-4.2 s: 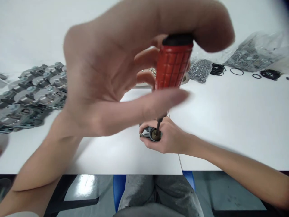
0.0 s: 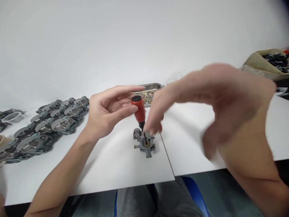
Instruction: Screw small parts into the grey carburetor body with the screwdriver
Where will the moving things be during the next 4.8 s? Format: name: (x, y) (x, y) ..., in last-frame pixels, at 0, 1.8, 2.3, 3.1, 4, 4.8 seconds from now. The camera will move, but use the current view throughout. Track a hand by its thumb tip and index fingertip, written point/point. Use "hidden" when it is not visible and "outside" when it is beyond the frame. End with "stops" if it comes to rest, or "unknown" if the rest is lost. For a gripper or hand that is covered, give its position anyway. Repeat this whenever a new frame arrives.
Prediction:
red-handled screwdriver: (141, 117) hidden hidden (140, 126) (147, 126) (141, 133)

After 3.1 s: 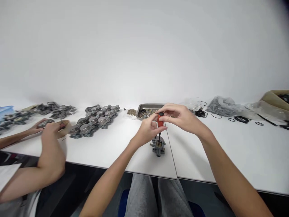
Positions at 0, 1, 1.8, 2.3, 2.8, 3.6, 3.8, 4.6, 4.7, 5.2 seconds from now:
red-handled screwdriver: (160, 125) (163, 127) (161, 129) (162, 132) (158, 130) (158, 131) (160, 131) (157, 132) (161, 133) (158, 132)
left hand: (168, 127)/(164, 117) (170, 125)/(170, 114) (168, 123)/(161, 118) (171, 125)/(171, 116) (164, 122)/(160, 117) (167, 123)/(159, 117) (165, 124)/(167, 117) (161, 122)/(165, 116) (168, 126)/(170, 118) (162, 123)/(161, 118)
right hand: (161, 116)/(158, 114) (154, 146)/(160, 142) stops

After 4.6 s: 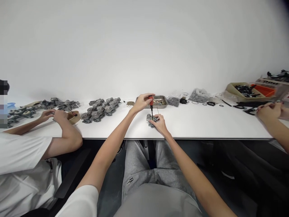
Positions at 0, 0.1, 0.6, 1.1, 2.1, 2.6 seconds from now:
red-handled screwdriver: (151, 105) (154, 106) (152, 106) (123, 111) (126, 118) (127, 118)
left hand: (153, 99)/(156, 95) (157, 100)/(159, 96) (154, 100)/(153, 98) (121, 110)/(120, 110) (125, 119)/(124, 120) (124, 120)/(125, 118)

